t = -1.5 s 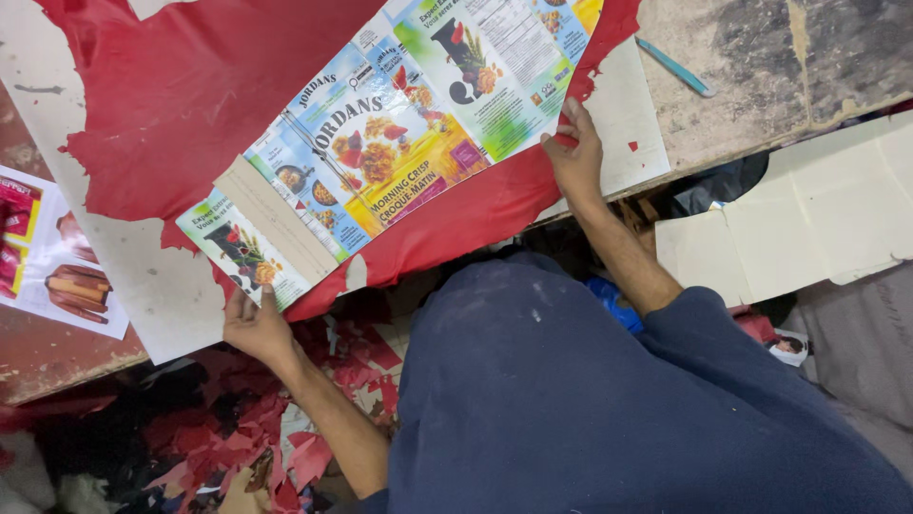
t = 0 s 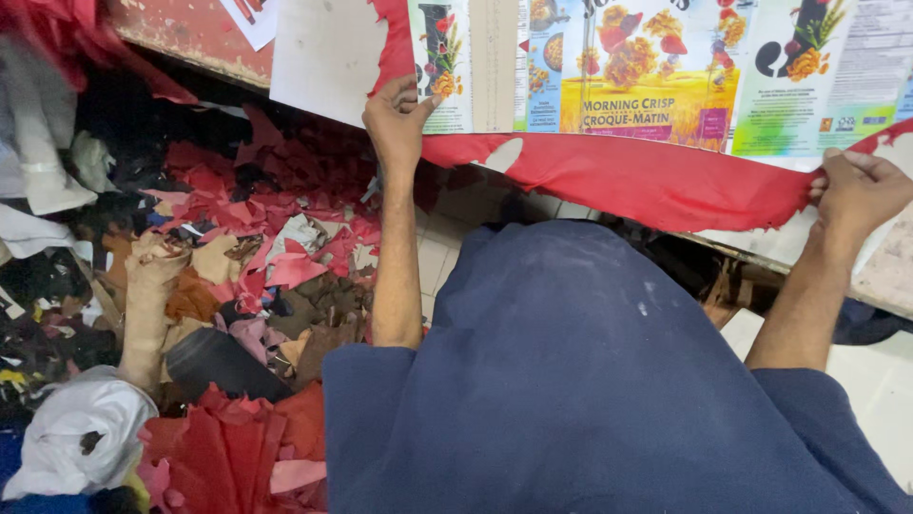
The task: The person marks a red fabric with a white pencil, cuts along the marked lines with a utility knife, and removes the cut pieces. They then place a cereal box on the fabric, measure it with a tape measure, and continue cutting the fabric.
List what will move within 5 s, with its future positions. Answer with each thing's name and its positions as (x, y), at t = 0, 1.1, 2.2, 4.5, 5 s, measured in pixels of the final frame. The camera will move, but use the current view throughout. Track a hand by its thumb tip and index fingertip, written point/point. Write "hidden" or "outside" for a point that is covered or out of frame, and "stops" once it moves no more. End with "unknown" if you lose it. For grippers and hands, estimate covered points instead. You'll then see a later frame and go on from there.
cereal box cardboard template: (656, 64) (656, 58) (656, 51) (684, 40) (723, 49)
left hand: (433, 95)/(415, 74) (427, 129)/(413, 92) (482, 106)/(437, 74) unknown
right hand: (831, 144)/(845, 147) (831, 147)/(834, 153) (822, 160)/(822, 160) (507, 117)/(499, 112) (757, 151)/(751, 130)

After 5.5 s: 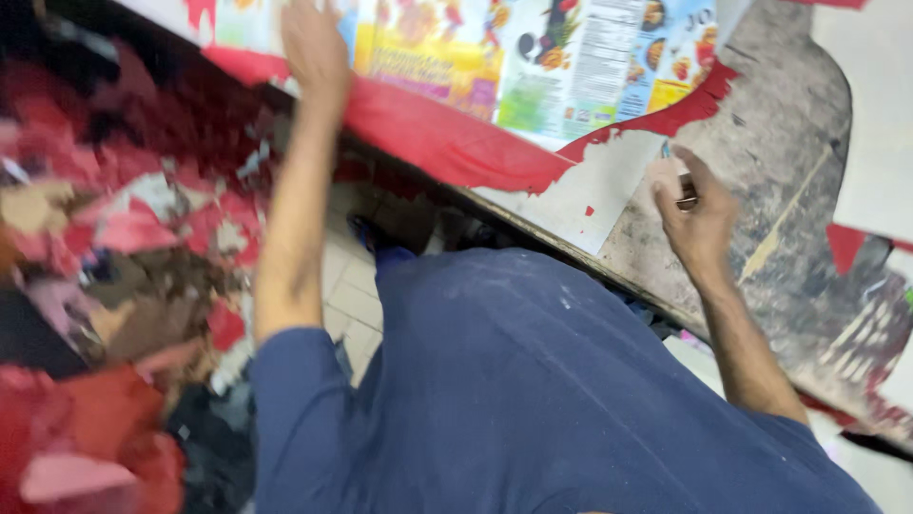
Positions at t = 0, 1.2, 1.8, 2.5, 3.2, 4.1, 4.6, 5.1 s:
peach tailor's chalk: (663, 177) (703, 89) (573, 154) (619, 194) (600, 137) (614, 142) (615, 147) (612, 150)
left hand: (360, 2)/outside (567, 148)/(673, 112) (572, 157)/(671, 119) (526, 114)/(547, 86) (268, 50)/(216, 4) (238, 21)/outside (228, 14)/outside (231, 18)/outside
right hand: (659, 189)/(676, 153) (689, 95)/(718, 82) (560, 172)/(580, 166) (611, 208)/(632, 202) (605, 145)/(616, 140) (623, 140)/(628, 138) (624, 147)/(630, 137) (620, 148)/(628, 144)

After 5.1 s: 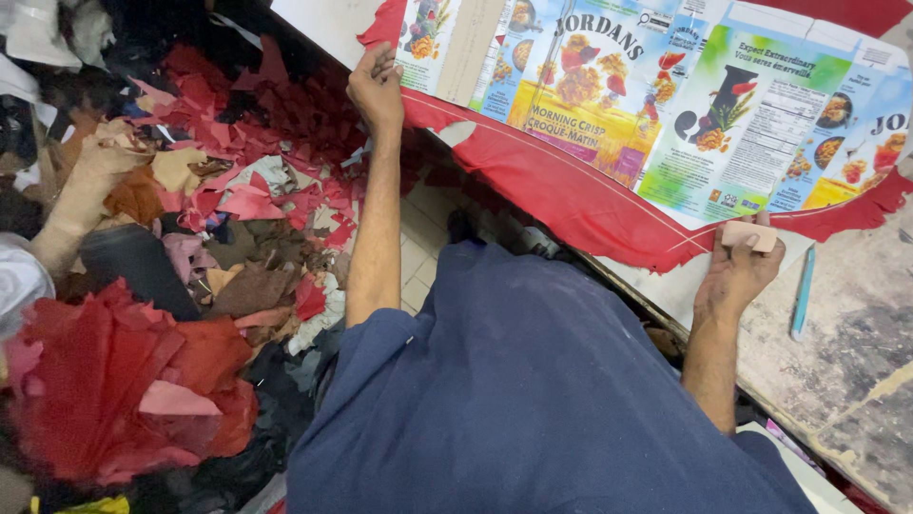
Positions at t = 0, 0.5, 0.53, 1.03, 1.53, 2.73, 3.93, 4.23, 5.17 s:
cereal box cardboard template: (611, 89) (612, 81) (607, 82) (616, 93) (616, 93) (616, 93) (616, 93) (616, 93) (634, 59)
peach tailor's chalk: (749, 237) (551, 183) (522, 170) (429, 53) (422, 65) hidden (771, 293) stops
left hand: (401, 59)/(388, 26) (418, 3)/(448, 1) outside outside outside (513, 115)/(510, 30) (525, 117)/(496, 32) (487, 138)/(488, 86) (494, 59)/(507, 38)
right hand: (754, 231)/(764, 227) (551, 182)/(568, 162) (519, 171)/(536, 146) (417, 48)/(433, 15) (411, 61)/(426, 36) (797, 263)/(856, 264) (544, 22)/outside outside (534, 141)/(574, 78)

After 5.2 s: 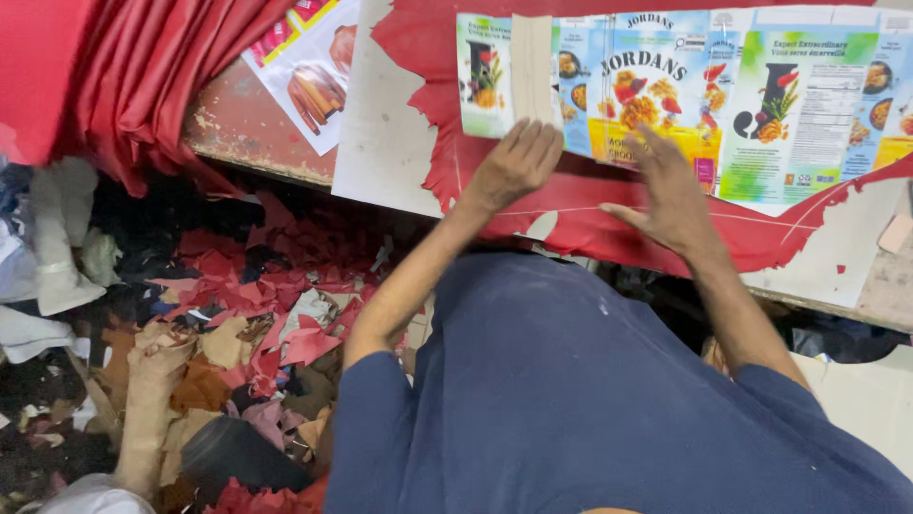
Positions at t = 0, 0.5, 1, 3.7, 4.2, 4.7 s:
red leather hide: (592, 193) (592, 193) (620, 117) (577, 100) stops
teal utility knife: outside outside outside (875, 183) (847, 197) (813, 219)

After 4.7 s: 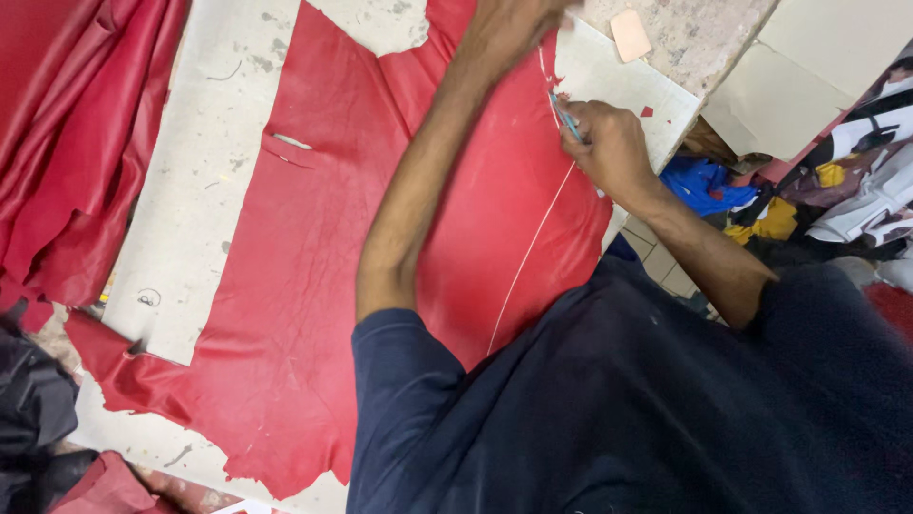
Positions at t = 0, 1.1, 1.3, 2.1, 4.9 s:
red leather hide: (364, 221) (364, 221) (364, 221) (360, 150) (444, 157)
teal utility knife: (568, 120) (626, 96) outside (447, 307) (551, 59)
left hand: (563, 47)/(564, 46) (559, 214)/(507, 185) (600, 223)/(553, 184) (429, 439)/(431, 449) (453, 361)/(452, 374)
right hand: (565, 130)/(562, 102) (648, 89)/(619, 77) outside (464, 297)/(441, 314) (570, 58)/(539, 91)

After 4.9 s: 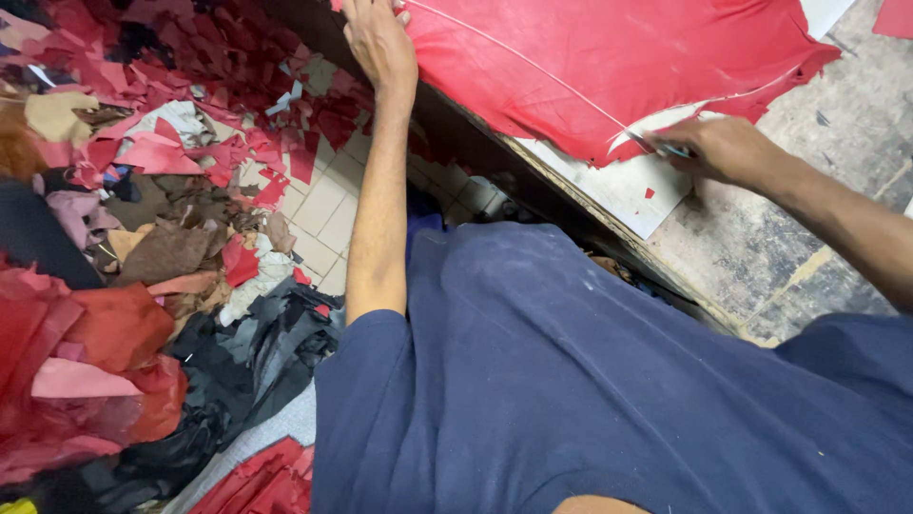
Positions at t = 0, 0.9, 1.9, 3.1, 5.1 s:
red leather hide: (613, 36) outside outside outside outside
teal utility knife: (671, 148) hidden outside outside hidden
red leather offcut strip: (521, 103) (782, 166) hidden hidden hidden
left hand: outside (607, 136)/(625, 98) outside outside outside
right hand: (670, 162)/(648, 136) (779, 158)/(787, 146) outside outside (729, 159)/(724, 153)

